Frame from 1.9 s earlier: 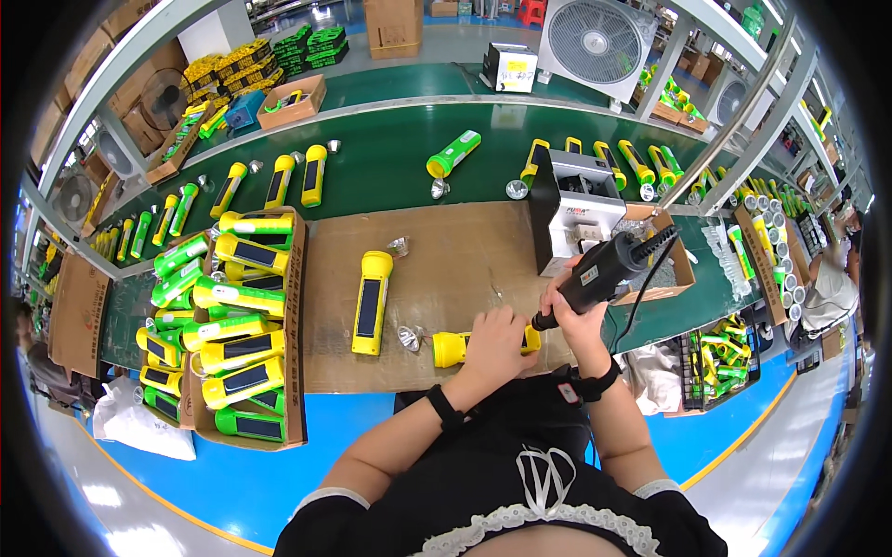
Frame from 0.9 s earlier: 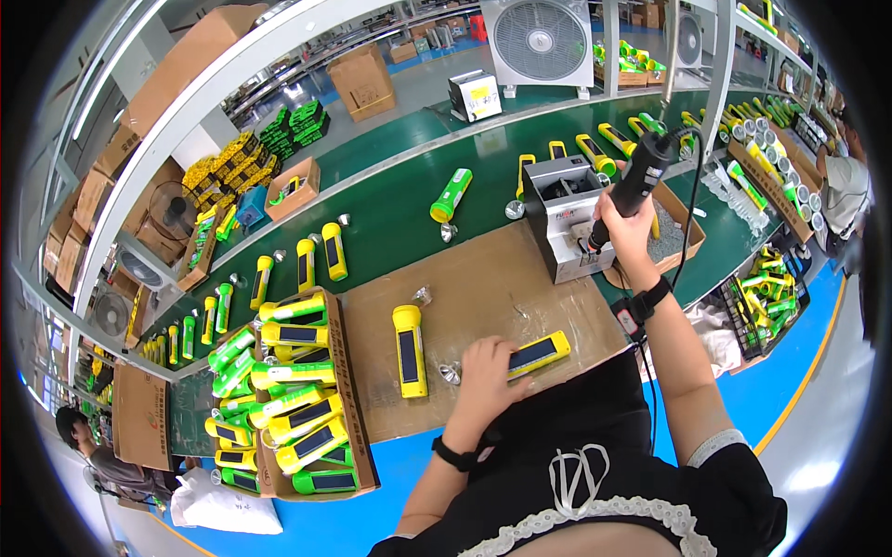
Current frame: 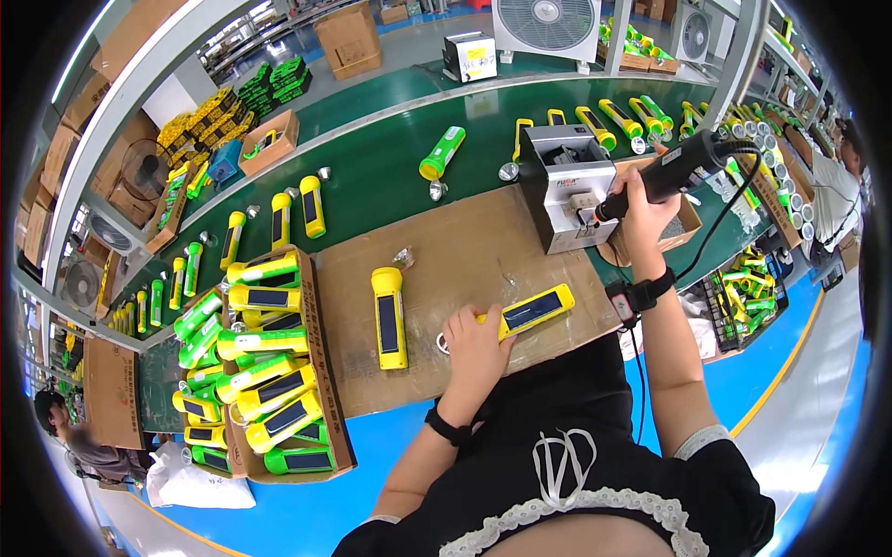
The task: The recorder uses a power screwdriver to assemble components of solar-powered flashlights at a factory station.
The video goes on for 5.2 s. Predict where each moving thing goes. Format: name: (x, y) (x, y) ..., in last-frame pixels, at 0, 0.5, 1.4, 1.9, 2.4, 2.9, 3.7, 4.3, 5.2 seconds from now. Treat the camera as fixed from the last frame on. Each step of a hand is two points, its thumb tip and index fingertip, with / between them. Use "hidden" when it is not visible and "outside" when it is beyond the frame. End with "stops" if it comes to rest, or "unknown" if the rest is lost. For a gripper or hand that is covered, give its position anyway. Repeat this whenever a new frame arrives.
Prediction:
black power screwdriver: (666, 174) (638, 192) (599, 299) (574, 303) (622, 249) (632, 158) (562, 247) (559, 237) (526, 229)
yellow solar flashlight: (516, 316) (511, 317) (500, 322) (499, 322) (513, 312) (527, 312) (519, 317) (518, 313) (523, 311)
left hand: (511, 336)/(498, 309) (513, 332)/(497, 308) (517, 333)/(499, 309) (512, 333)/(498, 311) (512, 332)/(497, 308) (506, 338)/(491, 312) (506, 339)/(494, 312) (507, 337)/(492, 310) (493, 340)/(484, 308)
right hand: (629, 171)/(653, 146) (606, 203)/(614, 170) (544, 310)/(569, 256) (514, 319)/(534, 274) (561, 264)/(586, 214) (597, 171)/(612, 157) (510, 285)/(521, 225) (508, 281)/(514, 228) (496, 276)/(501, 226)

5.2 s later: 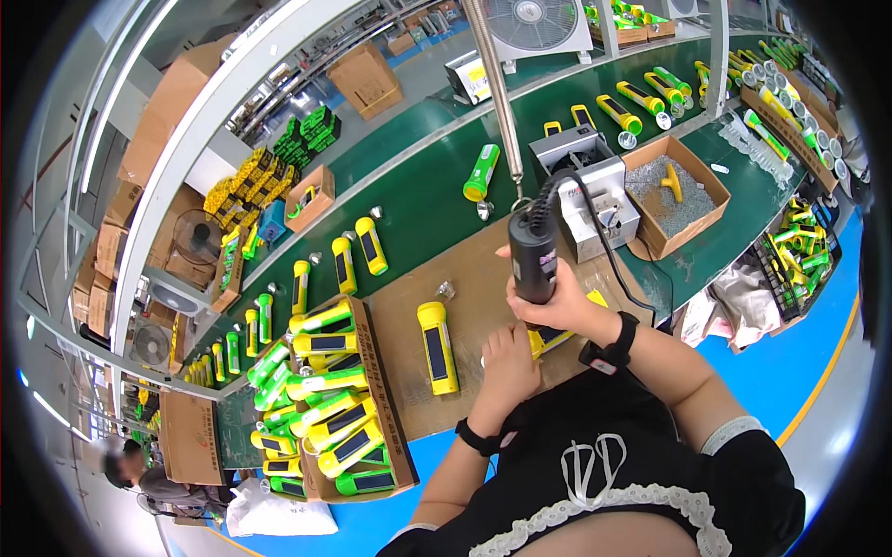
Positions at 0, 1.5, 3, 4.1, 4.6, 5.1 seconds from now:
black power screwdriver: (532, 255) (692, 270) (666, 163) (647, 255) (636, 264) (654, 250)
yellow solar flashlight: (549, 330) (486, 177) stops
yellow solar flashlight: (438, 348) (438, 348) (539, 323) (545, 324) (544, 324) (561, 317)
left hand: (535, 358)/(520, 330) (517, 221)/(497, 218) (571, 329)/(554, 302) (580, 325)/(563, 300) (579, 325)/(563, 299) (590, 321)/(574, 302)
right hand: (511, 305)/(507, 257) (648, 285)/(670, 241) (625, 178)/(638, 138) (603, 274)/(619, 228) (596, 283)/(610, 243) (614, 264)/(625, 224)

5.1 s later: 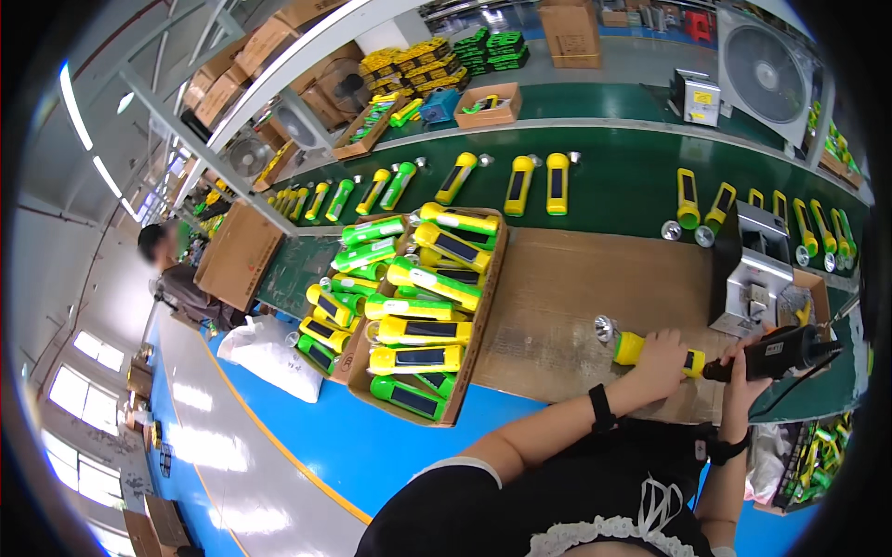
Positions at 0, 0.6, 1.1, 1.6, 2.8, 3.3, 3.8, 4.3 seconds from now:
black power screwdriver: (767, 356) (807, 288) (794, 328) (769, 321) (810, 287) (769, 331) (717, 351) (704, 337)
yellow solar flashlight: (659, 356) (642, 353) stops
left hand: (675, 375)/(675, 351) (683, 372)/(686, 347) (683, 372)/(684, 346) (685, 374)/(685, 349) (675, 364)/(675, 336) (634, 363)/(637, 335) stops
right hand: (735, 345)/(760, 319) (779, 279)/(805, 259) (764, 318)/(787, 291) (736, 315)/(761, 288) (785, 274)/(815, 254) (738, 326)/(767, 284) (670, 345)/(705, 309) (653, 338)/(684, 308)

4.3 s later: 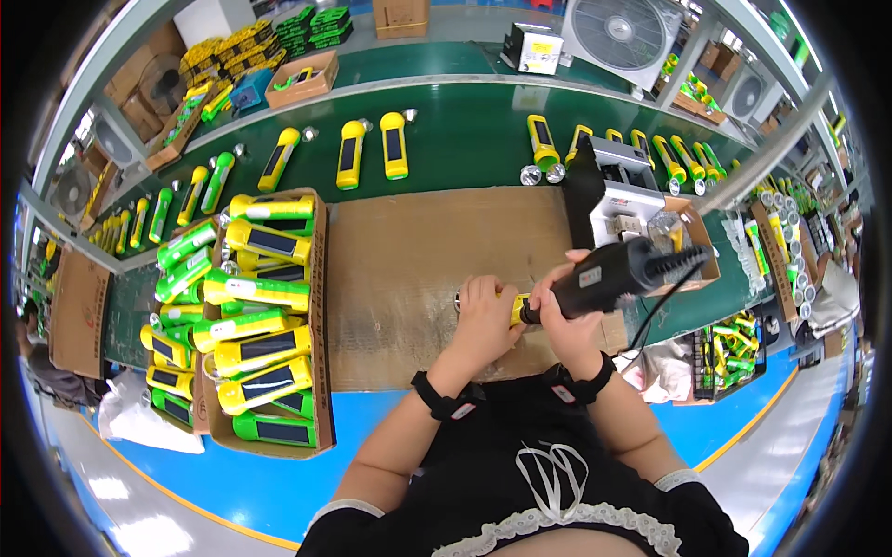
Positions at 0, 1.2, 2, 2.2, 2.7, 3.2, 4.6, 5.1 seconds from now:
black power screwdriver: (596, 281) (673, 179) (593, 236) (585, 236) (566, 227) (612, 241) hidden (679, 325)
yellow solar flashlight: (521, 308) (559, 308) (562, 309) (555, 306) (548, 307) (533, 306) (490, 142) (490, 142)
yellow solar flashlight: (394, 145) (394, 145) (394, 145) (394, 145) (394, 145) (394, 145) (407, 152) (463, 275)
yellow solar flashlight: (350, 153) (350, 153) (350, 153) (350, 153) (350, 153) (350, 153) (364, 165) (414, 272)
left hand: (521, 322)/(515, 294) (520, 326)/(516, 296) (519, 328)/(513, 293) (520, 327)/(511, 292) (519, 324)/(508, 286) (506, 324)/(503, 289) (411, 188)/(378, 181) (465, 317)/(435, 296)
right hand: (536, 293)/(566, 254) (643, 200)/(653, 178) (548, 267)/(564, 223) (542, 265)/(557, 230) (526, 261)/(539, 228) (568, 257)/(593, 215) unknown

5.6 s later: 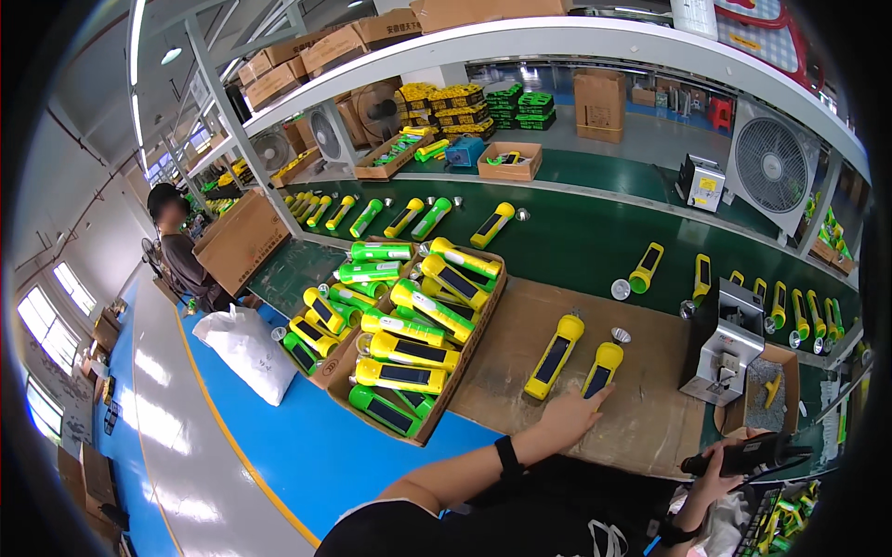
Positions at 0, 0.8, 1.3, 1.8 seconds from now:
black power screwdriver: (743, 457) (783, 348) (785, 338) (742, 424)
yellow solar flashlight: (599, 376) (606, 422) (613, 425) (610, 418)
left hand: (597, 416)/(609, 384) (622, 446)/(618, 417) (633, 446)/(628, 420) (629, 442)/(624, 415)
right hand: (718, 444)/(751, 428) (757, 343)/(779, 325) (758, 338)/(777, 315) (705, 416)/(734, 388)

